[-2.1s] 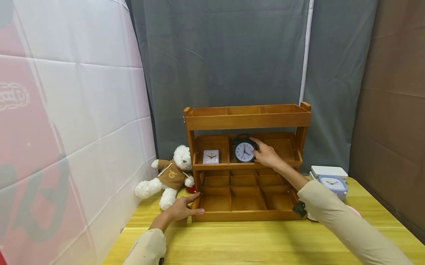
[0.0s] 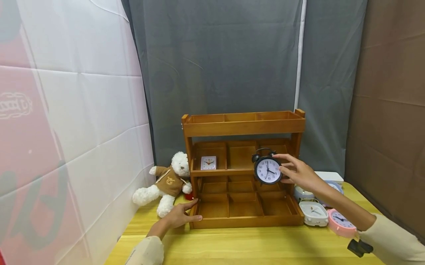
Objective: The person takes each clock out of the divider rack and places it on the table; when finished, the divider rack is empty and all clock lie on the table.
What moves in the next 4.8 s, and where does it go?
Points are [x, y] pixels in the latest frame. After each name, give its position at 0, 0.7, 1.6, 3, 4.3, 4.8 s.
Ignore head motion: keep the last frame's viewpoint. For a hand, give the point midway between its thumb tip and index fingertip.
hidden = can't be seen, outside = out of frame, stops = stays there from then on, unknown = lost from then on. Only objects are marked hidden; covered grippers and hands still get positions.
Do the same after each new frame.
black round twin-bell alarm clock: [268, 169] [297, 188] [322, 227] hidden hidden hidden
right hand: [265, 161] [295, 181] [321, 220] unknown

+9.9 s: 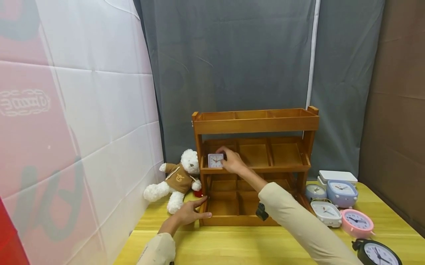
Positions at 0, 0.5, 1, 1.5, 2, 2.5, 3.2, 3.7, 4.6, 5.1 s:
small lavender square clock: [216, 160] [215, 160] [220, 158] [231, 165] [248, 178] [275, 197] [306, 227] [320, 236] [335, 237] [334, 239]
right hand: [210, 156] [210, 155] [215, 153] [225, 160] [243, 173] [268, 191] [297, 219] [312, 228] [327, 227] [323, 233]

